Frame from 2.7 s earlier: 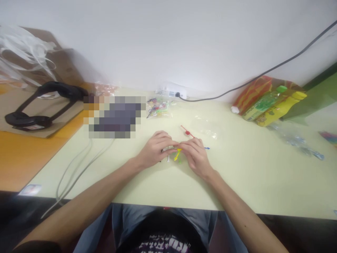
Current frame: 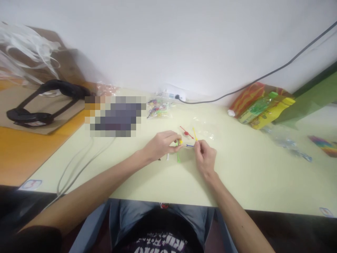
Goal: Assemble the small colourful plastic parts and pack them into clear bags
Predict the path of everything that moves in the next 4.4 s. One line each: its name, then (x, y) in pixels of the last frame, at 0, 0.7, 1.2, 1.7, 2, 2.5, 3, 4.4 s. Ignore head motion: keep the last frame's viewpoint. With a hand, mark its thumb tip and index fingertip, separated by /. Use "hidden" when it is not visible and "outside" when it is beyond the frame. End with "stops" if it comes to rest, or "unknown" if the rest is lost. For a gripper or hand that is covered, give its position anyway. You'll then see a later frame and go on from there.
yellow plastic stick: (196, 136) (184, 150) (183, 155) stops
yellow round plastic piece: (181, 142) (181, 148) (181, 151) (181, 150) (180, 150) (180, 149) (180, 149) hidden
blue plastic stick: (191, 146) (191, 146) (196, 146) (199, 146) (199, 143) (187, 145) (185, 143) (195, 150)
blue round plastic piece: hidden (196, 147) (197, 148) (201, 147) (201, 143) (187, 147) (186, 149) (189, 147)
left hand: (182, 145)/(182, 142) (181, 151)/(182, 148) (181, 154)/(187, 148) (181, 156)/(184, 157) (187, 153)/(191, 145) (186, 148)/(188, 146) (188, 151)/(188, 149) (194, 156)/(191, 150)
right hand: (196, 144)/(194, 151) (184, 154)/(190, 161) (196, 151)/(192, 148) (202, 148)/(201, 148) (200, 151)/(200, 150) (191, 158)/(186, 156) (191, 153)/(189, 150) (197, 157)/(198, 164)

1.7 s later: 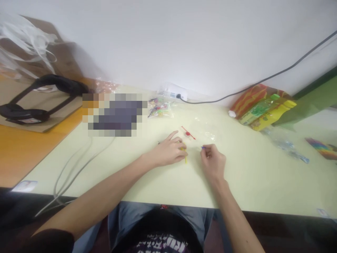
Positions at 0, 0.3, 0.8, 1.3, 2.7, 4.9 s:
blue plastic stick: (204, 148) (206, 146) (192, 147) (190, 145) (198, 152) (197, 154)
blue round plastic piece: (204, 148) (205, 145) (190, 148) (189, 150) (191, 148) (195, 156)
left hand: (184, 157)/(186, 158) (190, 154)/(194, 146) (190, 150)/(192, 148) (192, 153)/(191, 150) (197, 158)/(194, 151) (183, 140)/(192, 139)
right hand: (205, 149)/(203, 149) (203, 152)/(204, 152) (194, 159)/(189, 158) (194, 154)/(192, 151) (199, 158)/(201, 165) unknown

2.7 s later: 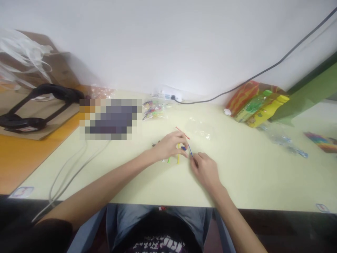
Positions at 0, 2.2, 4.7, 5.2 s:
blue round plastic piece: (184, 148) (187, 155) stops
left hand: (190, 157)/(187, 151) (175, 140)/(184, 139) unknown

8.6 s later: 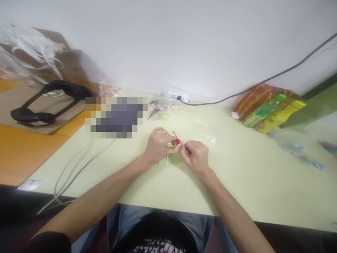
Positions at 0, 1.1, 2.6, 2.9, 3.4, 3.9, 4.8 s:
red plastic stick: (178, 138) (194, 133) (195, 157) stops
red round plastic piece: (177, 142) (180, 139) (193, 154) stops
black round plastic piece: (159, 147) (159, 147) (159, 147) hidden hidden hidden (151, 140)
left hand: (178, 142)/(177, 143) (179, 143)/(181, 140) (163, 139)/(168, 135) (159, 148)/(163, 146) (157, 148)/(158, 148) (156, 142)/(156, 143) (155, 141)/(156, 142)
right hand: (184, 145)/(187, 155) (197, 143)/(200, 153) (198, 156)/(201, 163) (157, 152)/(160, 149) (159, 154)/(160, 150) (158, 153)/(160, 153) (159, 153)/(160, 153)

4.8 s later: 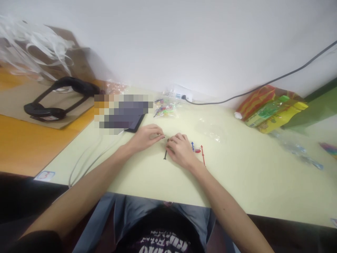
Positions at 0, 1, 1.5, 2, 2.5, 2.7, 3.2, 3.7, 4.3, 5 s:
black plastic stick: (166, 150) (184, 130) (181, 134) (181, 135) (181, 137) (181, 138) (169, 133) (165, 144) (166, 146) (166, 146)
black round plastic piece: (160, 136) (173, 123) (177, 133) (177, 135) (178, 137) (178, 138) (166, 133) (164, 143) stops
white round plastic piece: (175, 146) (175, 146) (175, 146) (175, 146) (175, 146) (175, 146) (175, 146) (175, 146) (173, 142) (173, 137)
left hand: (164, 137)/(164, 138) (175, 127)/(173, 121) (177, 135)/(176, 131) (176, 138)/(177, 133) (176, 141)/(177, 135) (176, 142)/(177, 136) (166, 136)/(168, 132) (164, 147)/(167, 143) (171, 144)/(173, 138) (171, 139)/(172, 139)
right hand: (167, 148)/(167, 149) (183, 131)/(185, 129) (179, 135)/(180, 135) (179, 136)/(181, 137) (179, 138)/(182, 139) (178, 139)/(182, 139) (186, 129)/(187, 135) (174, 148)/(174, 147) (174, 141)/(174, 144) (180, 139)/(178, 138)

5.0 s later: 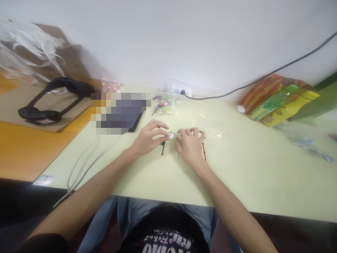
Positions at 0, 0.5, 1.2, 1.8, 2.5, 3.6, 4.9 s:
white plastic stick: hidden hidden hidden (184, 137) (190, 134) (191, 139) (190, 139)
white round plastic piece: (171, 136) (171, 134) (172, 132) (168, 129) (182, 130) (184, 137) (182, 136)
left hand: (169, 138)/(170, 138) (170, 139)/(171, 138) (169, 136)/(169, 135) (168, 135)/(170, 128) (180, 133)/(182, 126) (183, 139)/(184, 134) (184, 139)/(181, 135)
right hand: (179, 137)/(177, 136) (180, 142)/(175, 139) (179, 137)/(175, 132) (186, 128)/(186, 130) (191, 130)/(191, 128) (188, 131)/(189, 133) (185, 130)/(186, 133)

